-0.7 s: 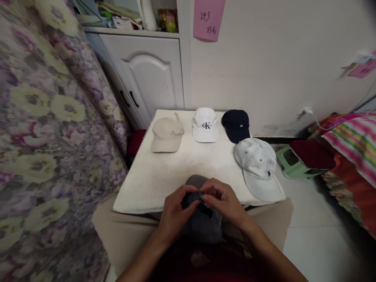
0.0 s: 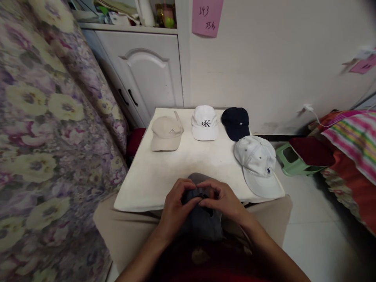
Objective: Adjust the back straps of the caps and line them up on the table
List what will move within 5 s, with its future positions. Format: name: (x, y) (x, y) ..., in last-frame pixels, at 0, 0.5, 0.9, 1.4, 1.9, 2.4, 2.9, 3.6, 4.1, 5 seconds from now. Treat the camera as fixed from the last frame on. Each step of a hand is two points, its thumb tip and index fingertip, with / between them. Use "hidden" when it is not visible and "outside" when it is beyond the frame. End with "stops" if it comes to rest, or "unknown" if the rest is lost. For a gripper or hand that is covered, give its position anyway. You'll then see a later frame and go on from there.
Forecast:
left hand: (198, 197)/(196, 191) (199, 196)/(198, 192) (192, 193)/(194, 193) (194, 192)/(194, 202) (194, 193)/(190, 201) (196, 196)/(193, 202) (196, 197)/(195, 202) (197, 197)/(196, 202) (194, 192)/(194, 195) (190, 189)/(193, 194)
right hand: (199, 204)/(197, 189) (200, 202)/(199, 193) (201, 199)/(201, 194) (198, 202)/(197, 198) (198, 202)/(197, 197) (198, 205)/(197, 194) (200, 200)/(203, 198) (205, 194)/(208, 197) (200, 206)/(198, 194) (201, 198)/(200, 192)

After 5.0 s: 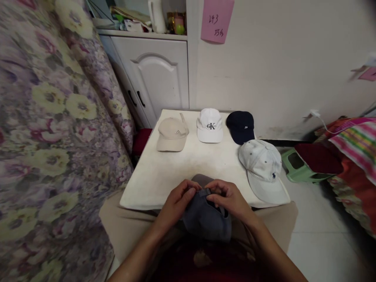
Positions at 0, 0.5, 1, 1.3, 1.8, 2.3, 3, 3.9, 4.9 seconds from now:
gray cap with Always lettering: (207, 211) (207, 212) (206, 212) (206, 212) (206, 212) (206, 208) (209, 206) (208, 206) (208, 196)
left hand: (196, 188)/(198, 193) (203, 191)/(200, 203) (203, 193)/(198, 198) (206, 201)/(202, 205) (205, 189)/(205, 204) (201, 188)/(198, 198) (194, 177)/(193, 185) (195, 163)/(193, 169) (189, 162)/(192, 165)
right hand: (206, 198)/(205, 191) (205, 199)/(203, 193) (205, 201)/(203, 194) (209, 202)/(206, 192) (206, 195)/(207, 189) (214, 186)/(212, 183) (228, 179)/(219, 179) (231, 172)/(221, 170) (222, 165)/(216, 164)

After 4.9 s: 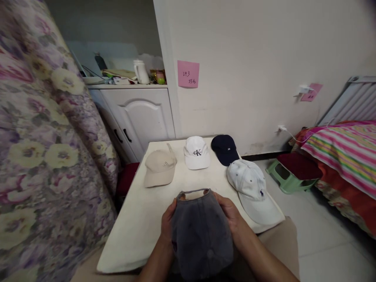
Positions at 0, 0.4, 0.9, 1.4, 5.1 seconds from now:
gray cap with Always lettering: (201, 233) (201, 227) (200, 213) (201, 214) (207, 225)
left hand: (179, 198)/(182, 200) (177, 200)/(183, 203) (176, 190)/(184, 188) (181, 187)/(184, 184) unknown
right hand: (210, 196)/(205, 195) (209, 189)/(205, 191) (213, 184)/(208, 185) (215, 188)/(211, 187) (230, 227)/(220, 213)

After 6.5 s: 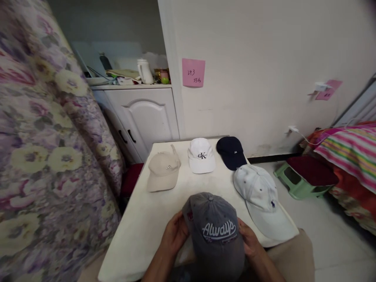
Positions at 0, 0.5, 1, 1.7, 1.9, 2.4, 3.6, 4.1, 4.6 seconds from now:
gray cap with Always lettering: (214, 232) (210, 219) (210, 221) (210, 211) (210, 208) (210, 207) (213, 208) stops
left hand: (188, 211)/(191, 208) (189, 194)/(193, 192) (193, 202)/(198, 200) (198, 185)/(201, 179) (196, 183)/(195, 174) (193, 199)/(193, 194) (193, 180)/(195, 179) (194, 174)/(196, 173) (193, 186)/(194, 184)
right hand: (237, 232)/(228, 218) (227, 217)/(219, 208) (222, 196)/(217, 198) (217, 180)/(214, 179) (215, 177)/(213, 176) (226, 189)/(224, 186) (223, 187)/(222, 182) (220, 181)/(219, 181) (221, 181)/(220, 179)

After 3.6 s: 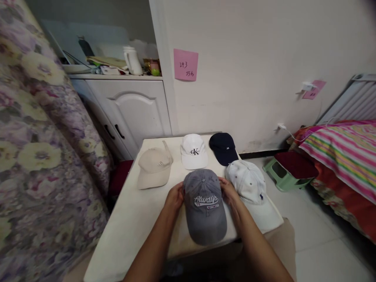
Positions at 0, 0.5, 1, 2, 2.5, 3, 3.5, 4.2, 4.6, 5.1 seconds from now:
left hand: (185, 178)/(187, 176) (186, 171)/(188, 170) (185, 183)/(186, 181) (184, 181)/(185, 183) (187, 180)/(186, 184) (186, 179)/(185, 184) (189, 189)/(186, 188) (184, 187)/(184, 192) (188, 190)/(184, 198) (183, 189)/(183, 195)

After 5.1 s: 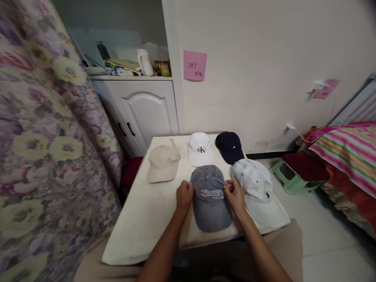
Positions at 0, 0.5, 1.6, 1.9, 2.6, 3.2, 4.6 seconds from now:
beige cap: (163, 163) (163, 163) (163, 163) (163, 163) (163, 163) (161, 165) (163, 171)
left hand: (190, 184)/(190, 190) (192, 195)/(192, 200) (196, 212)/(197, 211) (195, 211)/(197, 206) (186, 209)/(185, 205) (159, 179)/(158, 174) (177, 206)/(174, 201)
right hand: (226, 187)/(226, 184) (232, 195)/(230, 192) (234, 209)/(235, 206) (237, 217)/(240, 221) (238, 221)/(240, 224) (185, 248)/(186, 250) (225, 227)/(227, 235)

